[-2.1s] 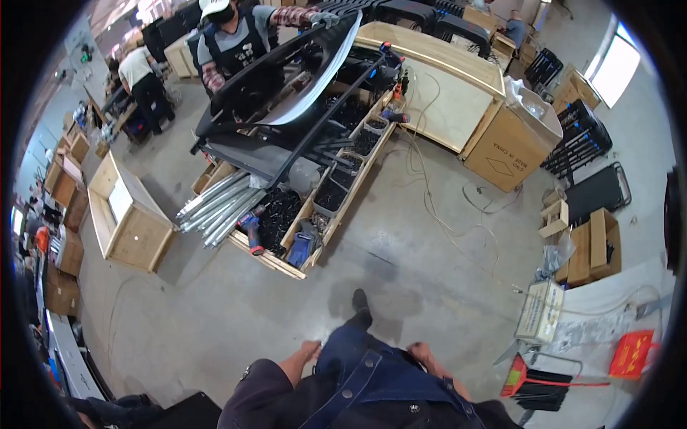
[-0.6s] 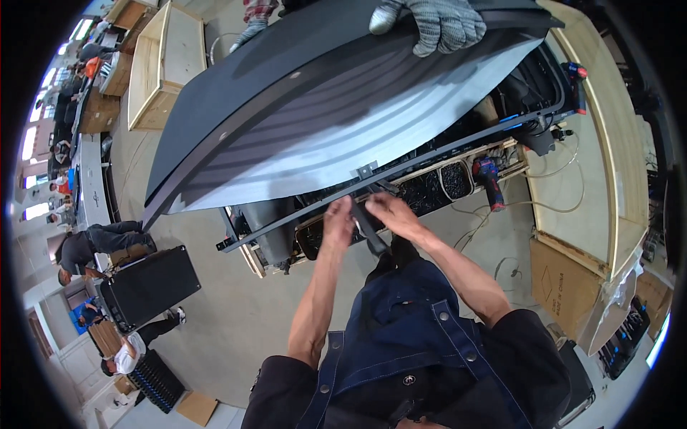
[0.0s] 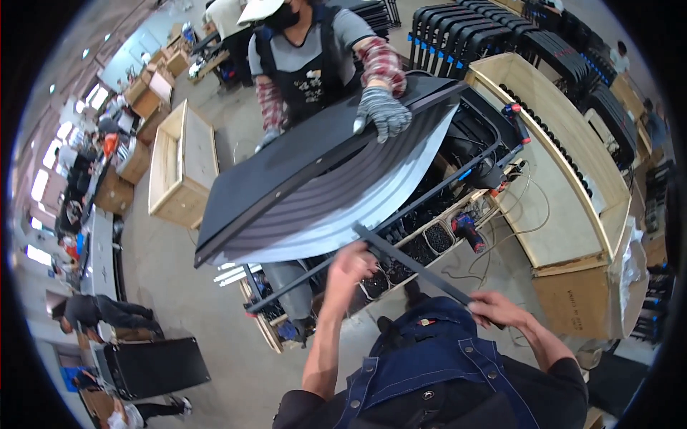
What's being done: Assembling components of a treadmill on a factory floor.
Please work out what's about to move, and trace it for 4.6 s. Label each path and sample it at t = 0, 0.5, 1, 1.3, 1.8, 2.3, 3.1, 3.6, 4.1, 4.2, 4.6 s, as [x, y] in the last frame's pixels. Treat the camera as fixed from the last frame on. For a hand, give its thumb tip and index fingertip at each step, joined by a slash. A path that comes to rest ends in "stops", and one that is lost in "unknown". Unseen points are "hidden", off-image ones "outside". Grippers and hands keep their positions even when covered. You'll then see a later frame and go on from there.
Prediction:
black treadmill deck with running belt: [322, 166] [340, 153] [335, 143] [339, 144] [346, 156] [346, 166] [338, 170] [329, 186] [329, 192] stops
black metal support bar: [413, 266] [365, 175] [344, 169] [335, 172] [346, 212] [352, 227] hidden hidden hidden hidden hidden
left hand: [365, 262]/[364, 249] [272, 178]/[280, 176] [264, 165]/[276, 164] [269, 167]/[281, 166] [297, 192]/[306, 192] [316, 208]/[321, 208] [321, 234]/[333, 229] [283, 268]/[286, 271] [295, 275]/[303, 282] [294, 277]/[304, 284] [289, 293]/[298, 278]
right hand: [470, 305]/[467, 310] [376, 204]/[372, 188] [355, 198]/[351, 184] [340, 198]/[337, 187] [338, 205]/[335, 192] [340, 210]/[338, 212] [445, 161]/[440, 161] [463, 134]/[467, 143] [470, 153]/[473, 158] [470, 157]/[475, 158] [477, 164]/[486, 159]

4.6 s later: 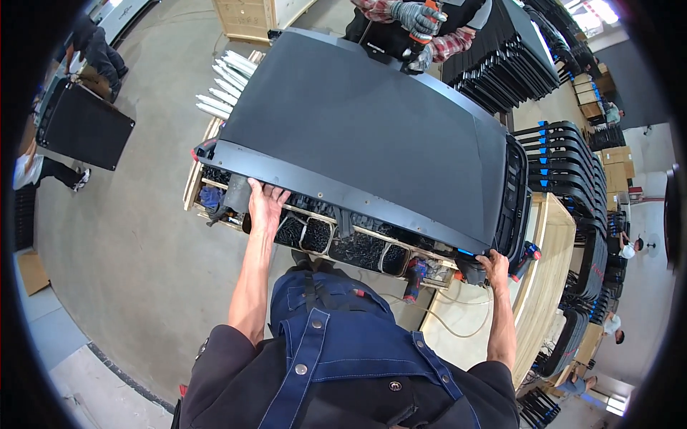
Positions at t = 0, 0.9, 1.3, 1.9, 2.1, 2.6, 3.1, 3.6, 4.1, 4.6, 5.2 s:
black treadmill deck with running belt: [370, 137] [395, 156] [366, 145] [367, 136] stops
black pneumatic screwdriver: [485, 284] [485, 284] [485, 284] [485, 289] [508, 305] [526, 320] [457, 258] [465, 259] [445, 249] [438, 209] [402, 178]
small dark bolt: hidden hidden hidden hidden hidden hidden [345, 253] [387, 271] [388, 255] [382, 207] hidden
left hand: [249, 178]/[269, 172] [250, 162]/[262, 160] [245, 162]/[258, 162] [245, 173]/[258, 175] [270, 212]/[274, 222] [293, 232]/[288, 230] [336, 254]/[340, 249] [380, 273]/[383, 263] [386, 259]/[384, 252] [373, 200]/[389, 203] [320, 193]/[325, 198]
right hand: [481, 257]/[489, 263] [480, 260]/[489, 255] [471, 286]/[475, 290] [482, 286]/[483, 287] [510, 302]/[509, 302] [548, 318]/[542, 295] [477, 247]/[473, 224] [475, 242]/[472, 224] [464, 233]/[461, 220] [413, 199]/[434, 178] [371, 197]/[371, 173]

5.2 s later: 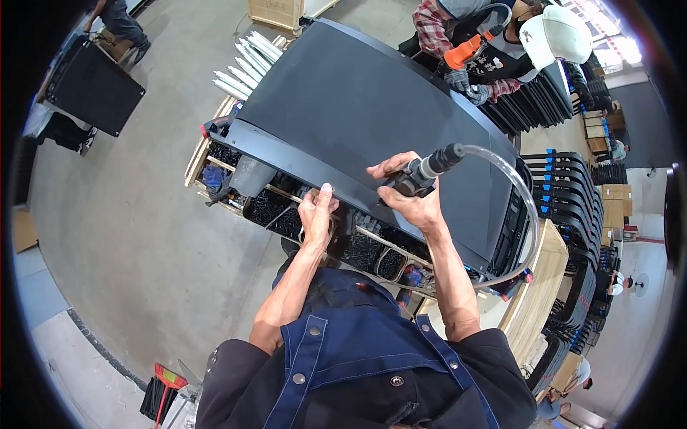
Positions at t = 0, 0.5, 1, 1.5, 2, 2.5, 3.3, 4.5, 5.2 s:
black pneumatic screwdriver: [416, 178] [425, 187] [423, 206] [423, 206] [423, 206] [423, 206] [427, 201] [424, 196] [427, 188]
small silver wrench: [280, 216] [280, 216] [279, 245] [280, 275] [297, 281] [365, 297] [354, 257] [356, 236] [346, 213]
small metal nut: hidden hidden hidden hidden [319, 245] [367, 255] hidden hidden hidden
left hand: [326, 185]/[329, 191] [321, 189]/[324, 193] [289, 214]/[286, 206] [289, 264]/[296, 255] [307, 246]/[313, 253] [355, 258]/[357, 253] [356, 219]/[358, 221] [374, 205]/[372, 203] [349, 216]/[349, 208]
right hand: [381, 194]/[385, 170] [389, 195]/[404, 162] [334, 245]/[337, 245] [316, 239]/[319, 235] [326, 243]/[324, 239] [372, 263]/[375, 256] [404, 214]/[417, 172] [393, 205]/[403, 185] [392, 181]/[413, 166]

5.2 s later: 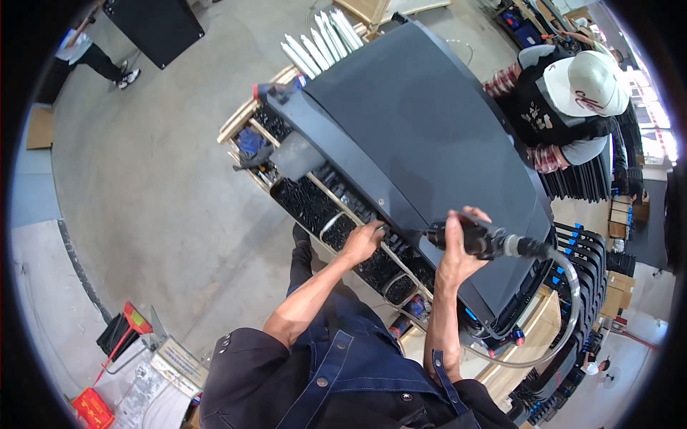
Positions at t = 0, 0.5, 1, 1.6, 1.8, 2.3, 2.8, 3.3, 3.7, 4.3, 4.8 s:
black pneumatic screwdriver: [481, 239] [491, 261] [458, 398] [462, 347] [458, 348] [462, 346] [462, 346] [462, 346] [462, 346] [462, 346] hidden
orange pneumatic screwdriver: hidden hidden hidden [455, 337] [455, 337] [432, 328] [447, 347] [442, 373] [448, 386] [464, 386] [471, 371]
small silver wrench: [379, 230] [307, 211] hidden hidden hidden hidden [315, 211] stops
handful of small black screws: hidden hidden hidden hidden hidden hidden hidden [355, 256] [364, 265] [378, 292] [409, 327]
left hand: [379, 232]/[381, 224] [341, 219]/[343, 205] [386, 224]/[390, 224] [384, 207]/[388, 216] [382, 204]/[384, 214] [373, 239]/[373, 250] [360, 262]/[346, 250] [356, 261]/[359, 256] [366, 263]/[370, 264] [384, 284]/[388, 292] [409, 329]/[411, 327]
right hand: [449, 220]/[473, 211] [481, 240]/[504, 231] [462, 386]/[455, 392] [458, 343]/[461, 345] [456, 347]/[457, 349] [428, 331]/[434, 331] [442, 341]/[446, 339] [446, 371]/[442, 368] [454, 389]/[450, 381] [477, 389]/[478, 376] [482, 370]/[487, 357]

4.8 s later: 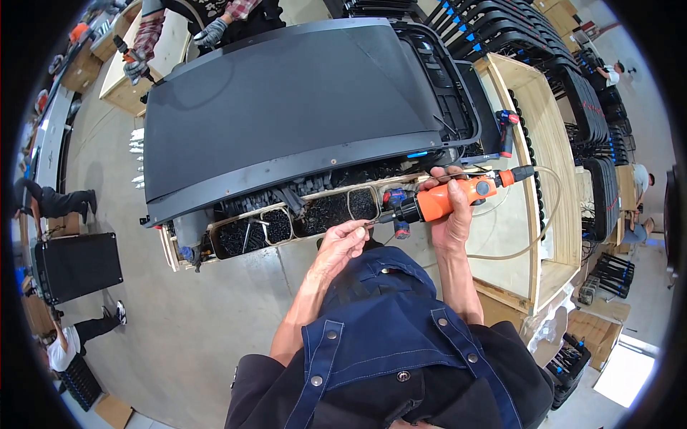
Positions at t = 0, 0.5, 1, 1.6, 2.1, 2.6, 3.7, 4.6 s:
orange pneumatic screwdriver: [453, 196] [481, 177] [506, 139] [492, 136] [516, 135] [516, 145] [504, 165] [457, 129]
handful of small black screws: [364, 226] [403, 200] [436, 154] [429, 157] [427, 156] [439, 163] [437, 182] hidden
left hand: [362, 229]/[370, 224] [406, 204]/[403, 200] [426, 145]/[437, 147] [424, 144]/[435, 144] [421, 147]/[434, 151] [439, 165]/[446, 174] [440, 183]/[439, 192] [421, 152]/[430, 158]
right hand: [454, 185]/[452, 168] [482, 166]/[479, 156] [493, 130]/[498, 114] [472, 131]/[482, 110] [506, 133]/[513, 113] [518, 137]/[516, 122] [509, 152]/[506, 144] [449, 131]/[449, 108]

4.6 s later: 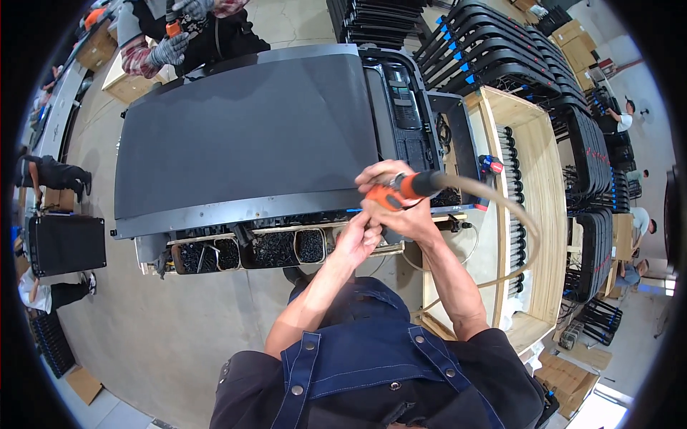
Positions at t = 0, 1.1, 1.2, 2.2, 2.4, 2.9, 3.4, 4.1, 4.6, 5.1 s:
orange pneumatic screwdriver: [392, 194] [401, 185] [406, 186] [384, 221] [332, 217] [257, 204] [256, 200] [244, 211] [173, 214] [138, 224]
handful of small black screws: hidden [363, 242] [360, 243] [312, 232] [287, 221] hidden hidden [224, 247] [193, 229] hidden
left hand: [366, 206]/[375, 214] [360, 238]/[370, 238] [353, 236]/[363, 236] [297, 226]/[313, 225] [274, 216]/[291, 216] [269, 233]/[283, 239] [250, 247]/[261, 242] [220, 253]/[226, 245] [185, 228]/[193, 226] [192, 243]/[203, 242]
right hand: [369, 202]/[373, 174] [367, 197]/[376, 177] [371, 196]/[381, 175] [375, 217]/[392, 186] [313, 213]/[334, 183] [232, 210]/[241, 186] [238, 206]/[240, 178] [234, 207]/[245, 176] [163, 214]/[172, 185] [138, 230]/[129, 213]

